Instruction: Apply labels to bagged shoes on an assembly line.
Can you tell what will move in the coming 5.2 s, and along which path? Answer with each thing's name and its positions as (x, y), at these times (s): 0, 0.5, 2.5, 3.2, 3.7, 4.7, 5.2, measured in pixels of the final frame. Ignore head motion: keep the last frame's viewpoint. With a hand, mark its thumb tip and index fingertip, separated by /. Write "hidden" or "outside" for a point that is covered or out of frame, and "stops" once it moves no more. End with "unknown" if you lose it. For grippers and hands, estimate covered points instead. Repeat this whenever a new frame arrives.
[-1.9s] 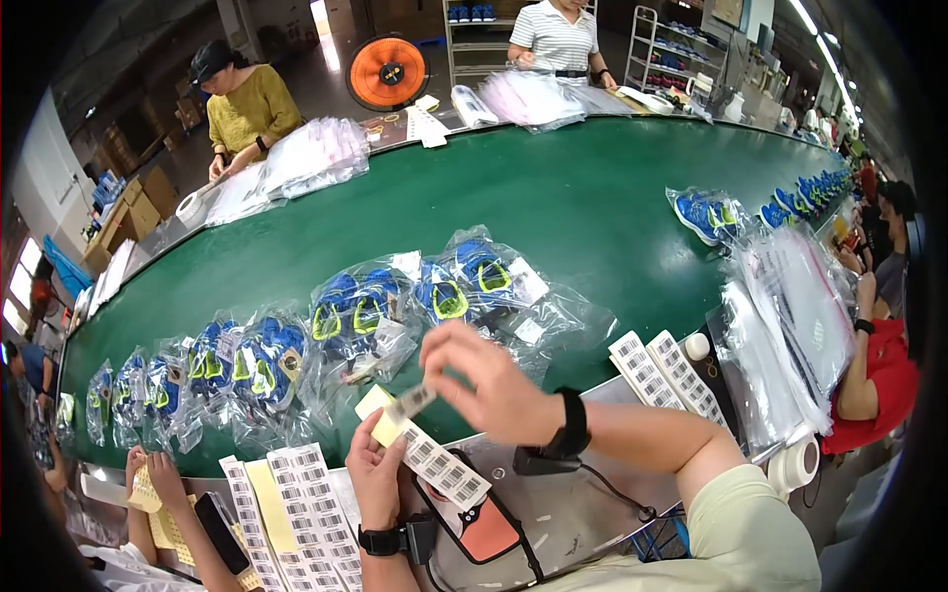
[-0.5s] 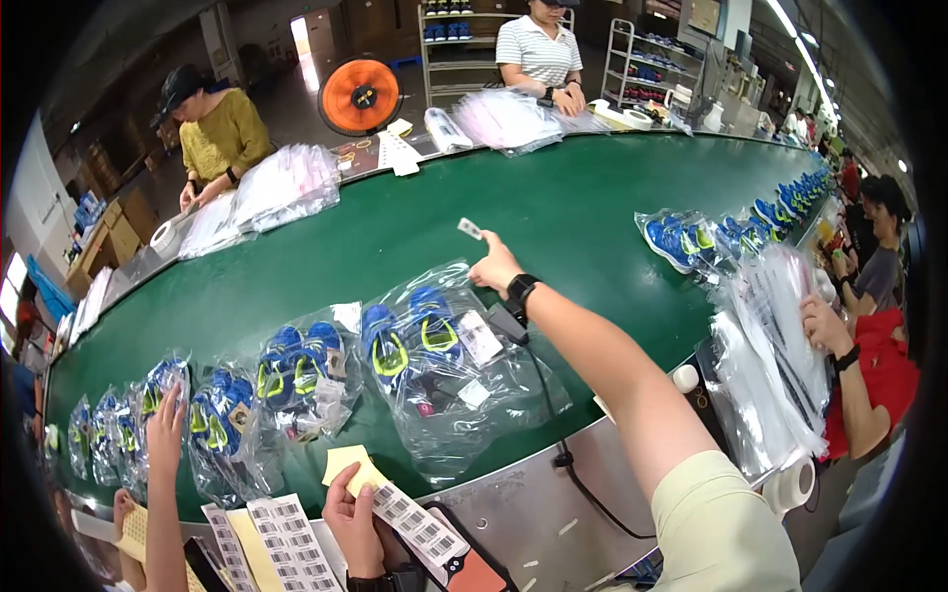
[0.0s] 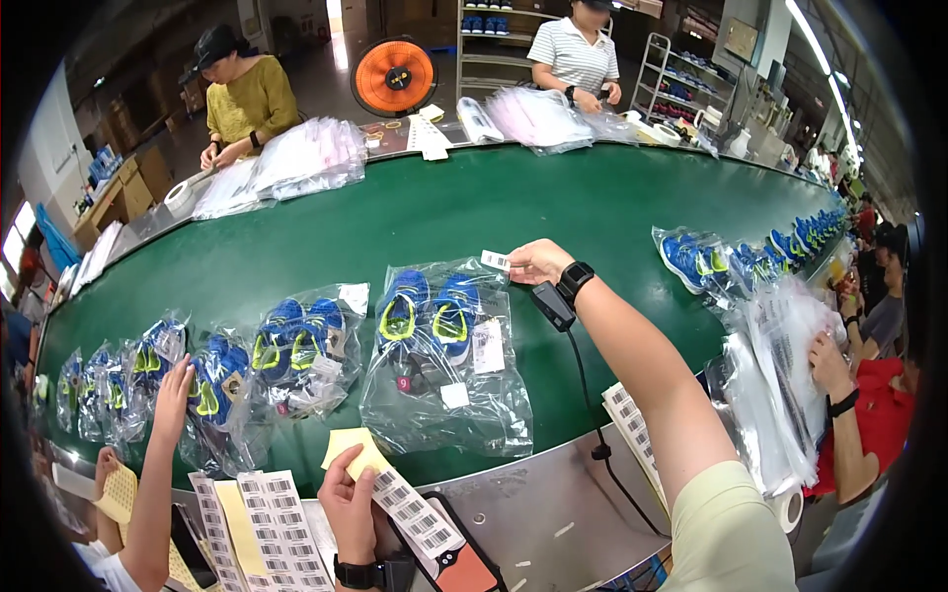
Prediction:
barcode label strip with yellow backing: (391, 491) (394, 483) (411, 482) (397, 466) (391, 459) stops
bagged pair of blue shoes: (437, 340) (430, 336) (337, 383) stops
bagged pair of blue shoes: (689, 259) (689, 259) (689, 259) (449, 339) (443, 339) (420, 349) (408, 347)
small white barcode label: (495, 260) (488, 263) (400, 314) stops
small white barcode label: hidden hidden hidden (508, 254) (529, 224) (514, 265) (509, 271)
left hand: (372, 473)/(358, 448) (374, 466)/(363, 441) (405, 480)/(395, 459) (383, 462)/(382, 445) (370, 458)/(372, 442) stops
right hand: (508, 254)/(506, 257) (494, 265)/(495, 261) (424, 473)/(428, 467) (492, 269)/(519, 257) (515, 277)/(534, 235) (504, 320)/(518, 277) (509, 283)/(514, 284)

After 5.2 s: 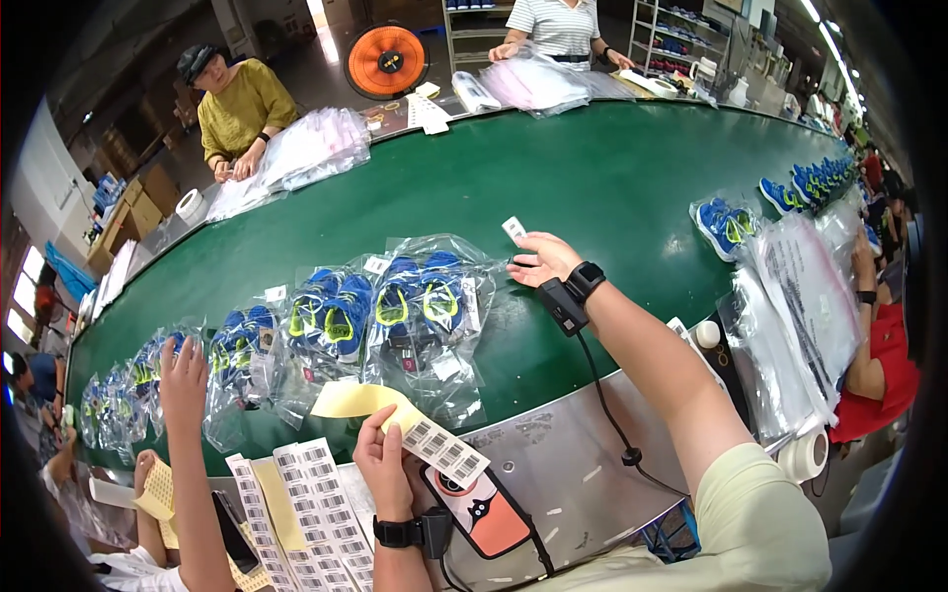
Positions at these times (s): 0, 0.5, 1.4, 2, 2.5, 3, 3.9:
barcode label strip with yellow backing: (406, 420) (395, 407) (399, 412) (394, 419) (398, 399) (392, 403) (381, 380)
bagged pair of blue shoes: (422, 314) (408, 312) (380, 321) (359, 313) stops
bagged pair of blue shoes: (726, 225) (726, 225) (726, 225) (726, 225) (700, 216) (573, 317) (445, 317)
small white barcode label: (514, 229) (440, 211) (436, 239) (412, 260) stops
left hand: (390, 425)/(395, 409) (403, 426)/(397, 408) (403, 428)/(396, 409) (384, 433)/(381, 413) (401, 403)/(400, 387) (415, 411)/(408, 400) (423, 390)/(421, 386)
right hand: (516, 241)/(522, 243) (444, 261)/(448, 220) (445, 238)/(447, 235) (475, 242)/(485, 206) (688, 224)/(686, 221) (550, 254)/(558, 243) (448, 380)/(447, 373)

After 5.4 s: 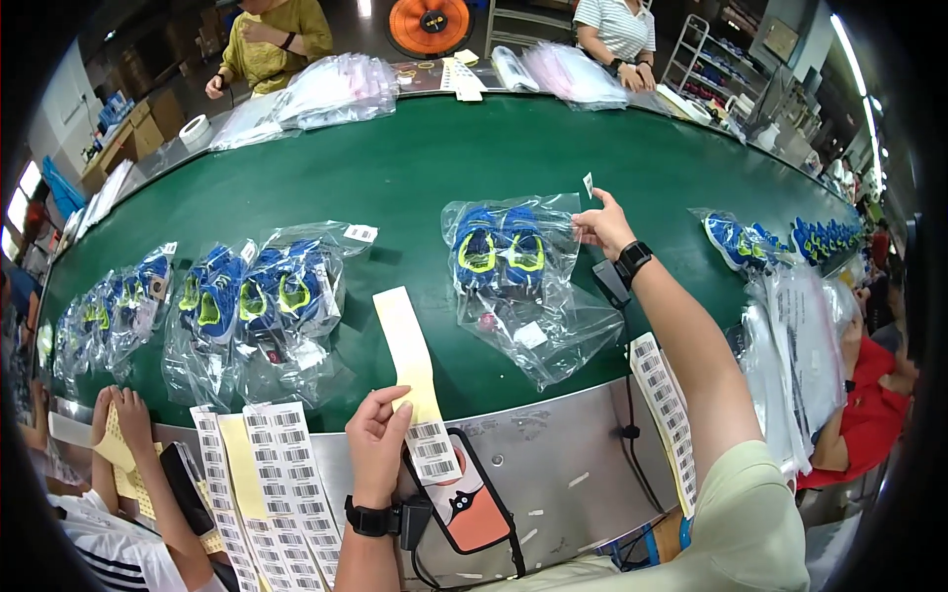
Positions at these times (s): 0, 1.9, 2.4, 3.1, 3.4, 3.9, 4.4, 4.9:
barcode label strip with yellow backing: (415, 385) (424, 372) (411, 372) (394, 387) (392, 382) (387, 381) (380, 387) (381, 387)
bagged pair of blue shoes: (508, 269) (480, 275) (402, 278) stops
bagged pair of blue shoes: (736, 241) (736, 241) (736, 241) (736, 241) (736, 241) (506, 278) (498, 291) (484, 290)
small white barcode label: (588, 185) hidden hidden hidden hidden hidden (440, 225) (440, 225)
small white barcode label: hidden hidden hidden (406, 425) (579, 178) (576, 185) (557, 205) (533, 224)
left hand: (409, 408)/(407, 391) (430, 374)/(431, 371) (429, 371)/(430, 361) (440, 411)/(415, 373) (406, 399)/(389, 374) (386, 401)/(380, 380) (372, 401)/(373, 386) (370, 401)/(374, 385)
right hand: (574, 215)/(590, 193) (558, 249)/(553, 244) (448, 376)/(440, 368) (451, 404)/(450, 400) (606, 175)/(596, 174) (558, 225)/(576, 192) (565, 203)/(564, 204) (535, 221)/(540, 222)

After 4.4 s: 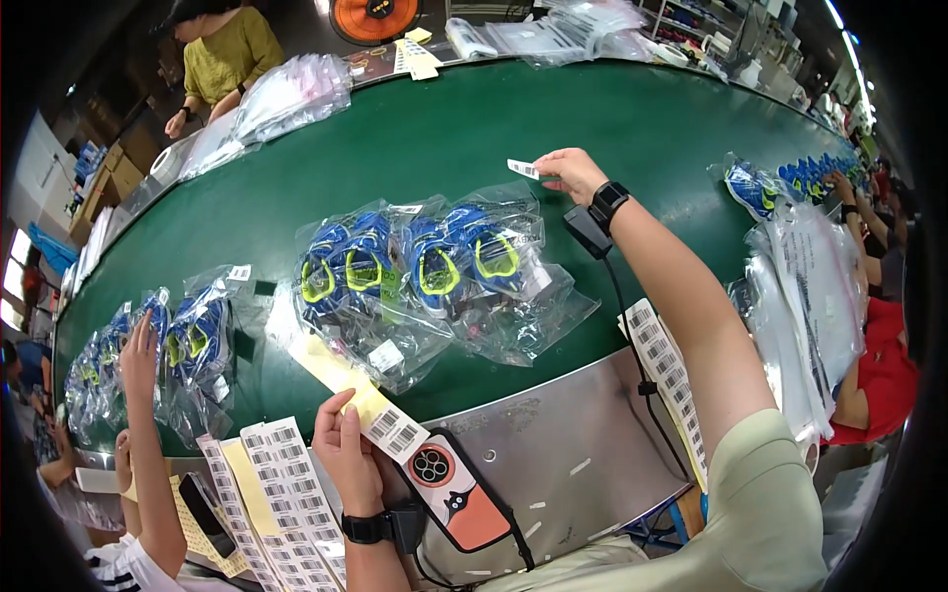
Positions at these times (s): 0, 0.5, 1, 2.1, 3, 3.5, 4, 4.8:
barcode label strip with yellow backing: (355, 392) (357, 392) (353, 414) (340, 406) (364, 387) (360, 387) (355, 389) (342, 397)
bagged pair of blue shoes: (474, 269) (460, 271) (327, 316) stops
small white barcode label: (523, 169) (502, 192) hidden hidden (406, 231) (406, 231) (406, 231) hidden
left hand: (349, 408)/(349, 392) (347, 408)/(350, 391) (367, 419)/(369, 409) (386, 384)/(384, 373) (409, 391)/(377, 357) (394, 376)/(388, 363) (397, 383)/(389, 369) (368, 410)/(361, 393)
right hand: (534, 164)/(534, 166) (505, 188)/(512, 188) (435, 215)/(440, 220) (393, 376)/(386, 368) (439, 353)/(426, 344) unknown

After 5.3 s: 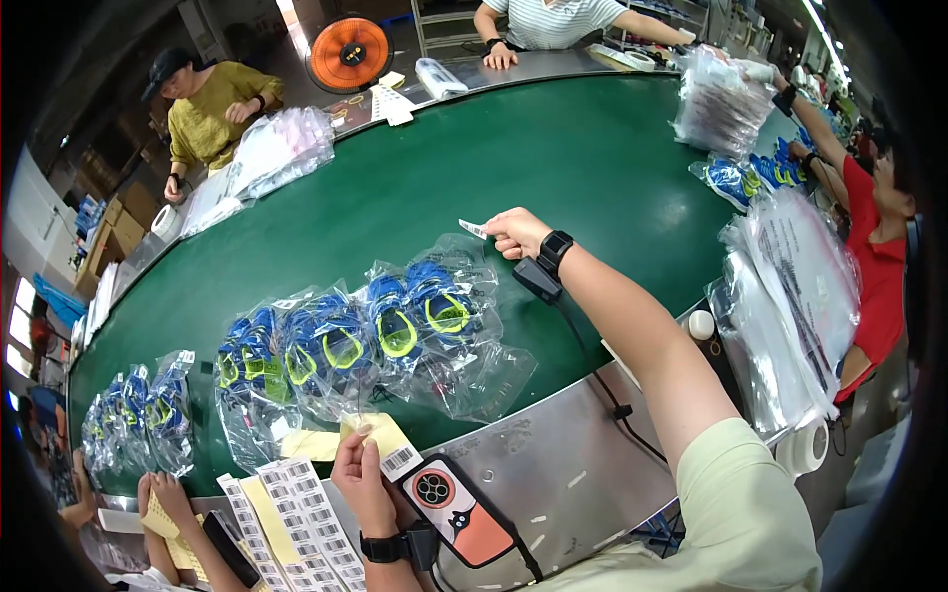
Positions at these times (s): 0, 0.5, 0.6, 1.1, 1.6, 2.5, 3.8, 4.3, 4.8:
barcode label strip with yellow backing: (355, 437) (353, 433) (355, 433) (372, 425) (376, 433) (371, 423) (353, 419) stops
bagged pair of blue shoes: (427, 323) (412, 322) (409, 320) (322, 364) stops
bagged pair of blue shoes: (729, 181) (729, 181) (729, 181) (729, 181) (729, 181) (729, 181) (648, 207) (445, 329) (446, 320)
small white barcode label: (472, 228) (457, 251) (449, 254) (427, 275) (427, 275) (427, 275) (427, 275) hidden hidden
small white barcode label: hidden hidden hidden (418, 464) (429, 438) hidden (635, 154) (442, 144) (499, 192)
left hand: (369, 444)/(370, 433) (370, 439)/(366, 424) (369, 440)/(366, 425) (383, 447)/(377, 429) (418, 449)/(411, 427) (414, 450)/(396, 417) (375, 449)/(361, 427) (396, 436)/(384, 413) (397, 433)/(386, 411)
right hand: (482, 228)/(486, 231) (458, 254)/(470, 253) (447, 258)/(466, 245) (446, 399)/(454, 403) (431, 425)/(430, 422) (420, 454)/(418, 443) (638, 191)/(644, 161) (460, 211)/(469, 160) (497, 244)/(506, 202)

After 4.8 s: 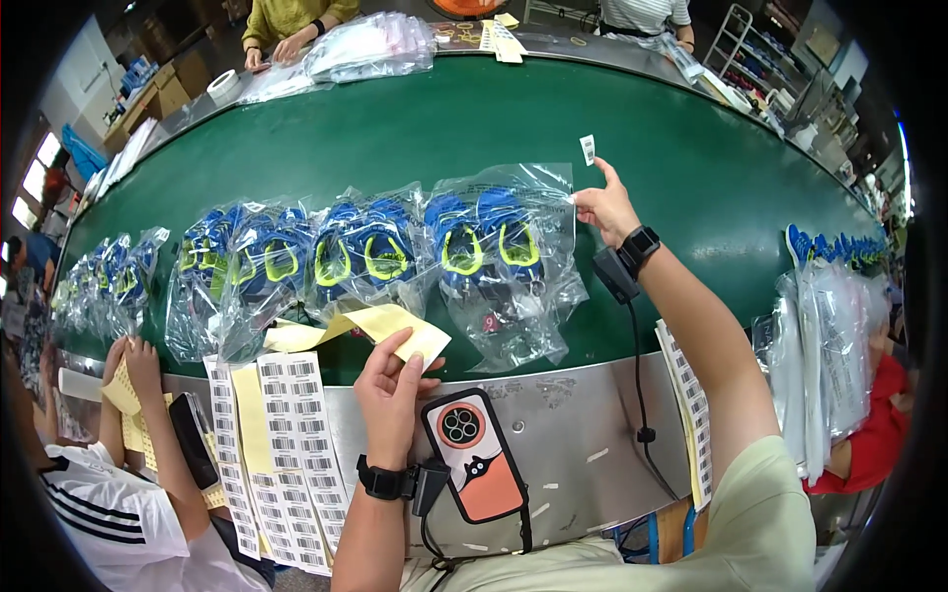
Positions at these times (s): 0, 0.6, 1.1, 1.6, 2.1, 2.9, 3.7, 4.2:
barcode label strip with yellow backing: (366, 324) (376, 329) (372, 328) (379, 328) (388, 332) (367, 339) outside outside
bagged pair of blue shoes: (493, 255) (487, 254) (475, 253) (466, 256) (460, 255) (387, 325) stops
small white barcode label: (588, 149) (571, 173) (563, 190) (544, 180) (537, 189) hidden hidden hidden
left hand: (416, 356)/(409, 329) (421, 356)/(415, 330) (425, 355)/(423, 333) (427, 358)/(421, 336) (439, 358)/(433, 335) (417, 341)/(427, 329) unknown
right hand: (570, 198)/(588, 162) (564, 173)/(565, 174) (564, 188)/(553, 194) (542, 176)/(530, 182) (531, 187)/(525, 188) (620, 292)/(613, 293) (615, 273)/(604, 264) (627, 233)/(613, 228)

